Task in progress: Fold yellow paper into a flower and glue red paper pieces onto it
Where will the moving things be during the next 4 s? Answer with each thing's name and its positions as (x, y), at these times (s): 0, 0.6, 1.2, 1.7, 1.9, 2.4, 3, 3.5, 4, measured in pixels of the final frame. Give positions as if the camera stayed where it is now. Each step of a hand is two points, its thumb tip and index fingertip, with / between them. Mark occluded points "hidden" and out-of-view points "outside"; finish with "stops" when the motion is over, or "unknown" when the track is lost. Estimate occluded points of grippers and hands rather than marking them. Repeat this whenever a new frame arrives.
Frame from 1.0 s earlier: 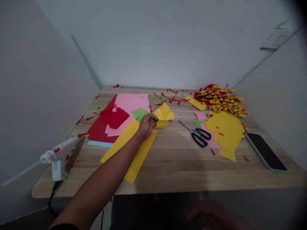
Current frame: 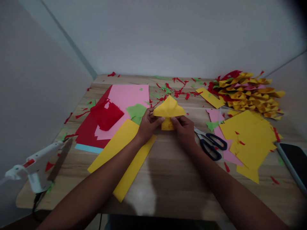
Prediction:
folded yellow paper flower: (169, 112) (166, 113) (167, 112) (167, 114) (166, 115) (162, 112) (168, 110) (169, 114) (170, 123)
left hand: (165, 118)/(158, 112) (167, 120)/(164, 115) (169, 121)/(166, 115) (170, 123)/(166, 116) (169, 123)/(167, 117) (163, 118)/(162, 115) (167, 121)/(163, 121) (165, 123)/(162, 123) (167, 127)/(166, 125)
right hand: (171, 118)/(171, 122) (169, 119)/(169, 123) (166, 118)/(171, 126) (165, 121)/(170, 127) (166, 121)/(170, 128) (164, 125)/(169, 129) (168, 122)/(169, 127) (175, 117)/(174, 123) (186, 113)/(182, 110)

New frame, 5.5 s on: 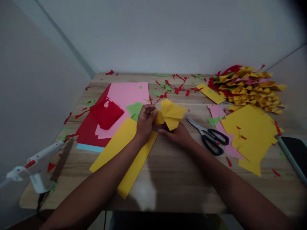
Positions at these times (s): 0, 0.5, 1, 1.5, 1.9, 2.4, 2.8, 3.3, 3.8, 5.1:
folded yellow paper flower: (169, 114) (161, 105) (157, 113) (152, 113) (152, 113) (152, 113) (154, 112) (154, 112) (154, 113) (171, 108)
left hand: (158, 110)/(153, 109) (163, 114)/(159, 110) (165, 115)/(172, 115) (162, 114)/(165, 111) (165, 116)/(165, 112) (165, 116)/(167, 113) (166, 117)/(166, 114) (169, 118)/(168, 115) (168, 118)/(167, 115) (173, 123)/(172, 114)
right hand: (160, 130)/(161, 131) (165, 122)/(166, 123) (166, 123)/(168, 131) (171, 118)/(173, 124) (167, 121)/(165, 118) (166, 123)/(167, 120) (164, 125)/(171, 123) (163, 127)/(169, 120) (167, 121)/(169, 127) (175, 112)/(176, 113)

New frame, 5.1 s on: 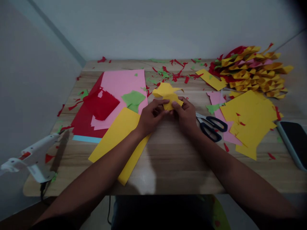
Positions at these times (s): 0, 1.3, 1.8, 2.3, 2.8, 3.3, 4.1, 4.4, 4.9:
folded yellow paper flower: (167, 96) (160, 98) (156, 97) (159, 98) (163, 99) (161, 99) (155, 97) (154, 97) (156, 100)
left hand: (170, 111)/(169, 102) (165, 109)/(164, 101) (163, 111)/(163, 104) (156, 112)/(161, 105) (159, 114)/(164, 108) (160, 113)/(163, 107) (160, 110)/(162, 104) (162, 110)/(162, 104) (164, 113)/(162, 108)
right hand: (172, 100)/(173, 101) (170, 112)/(161, 107) (169, 112)/(163, 107) (165, 114)/(158, 111) (166, 114)/(162, 111) (167, 114)/(161, 109) (167, 114)/(160, 106) (168, 113)/(161, 106) (167, 109)/(168, 106)

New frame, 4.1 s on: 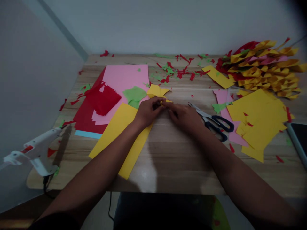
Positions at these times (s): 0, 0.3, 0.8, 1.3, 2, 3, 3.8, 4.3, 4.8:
folded yellow paper flower: (159, 93) (158, 93) (160, 96) (165, 97) (162, 96) (160, 97) (161, 96) (158, 96) (156, 96)
left hand: (164, 107)/(166, 101) (166, 107)/(166, 101) (168, 110)/(165, 105) (168, 112)/(174, 102) (167, 112)/(170, 103) (168, 113)/(169, 105) (168, 113)/(169, 106) (166, 110)/(166, 103) (165, 110)/(166, 104)
right hand: (171, 111)/(164, 103) (172, 110)/(165, 103) (171, 106)/(172, 103) (171, 107)/(174, 105) (173, 107)/(173, 106) (173, 108)/(173, 107) (173, 109)/(174, 108) (170, 109)/(172, 108) (172, 109)/(171, 109)

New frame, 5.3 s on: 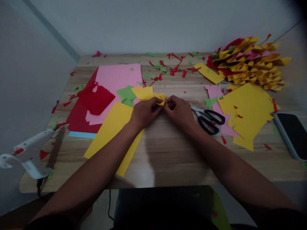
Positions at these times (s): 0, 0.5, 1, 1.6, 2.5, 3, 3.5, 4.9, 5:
folded yellow paper flower: (149, 95) (147, 95) (161, 99) (160, 100) (153, 98) (159, 99) (161, 112) (163, 114) (162, 111)
left hand: (160, 108)/(161, 103) (160, 106)/(159, 102) (162, 102)/(159, 101) (162, 102)/(159, 101) (163, 102)/(162, 104) (162, 105)/(157, 100) (158, 98)/(154, 96) (156, 105)/(159, 102) (157, 104)/(158, 98)
right hand: (166, 106)/(166, 105) (166, 105)/(165, 102) (162, 104)/(162, 102) (162, 104)/(162, 103) (161, 106)/(166, 109) (180, 91)/(181, 89) (159, 108)/(162, 106) (169, 104)/(165, 101) (167, 103)/(165, 96)

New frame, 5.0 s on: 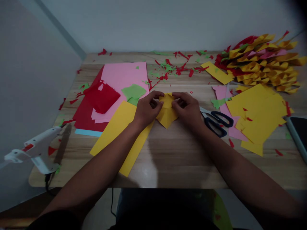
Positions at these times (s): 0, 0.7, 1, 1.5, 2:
folded yellow paper flower: (167, 111) (168, 108) (165, 100) (164, 99) (162, 97)
left hand: (162, 103)/(164, 98) (170, 105)/(163, 88) (169, 103)/(161, 88) stops
right hand: (173, 103)/(171, 96) (173, 100)/(180, 97) (170, 104)/(171, 95) (169, 104)/(167, 96) (168, 104)/(168, 99)

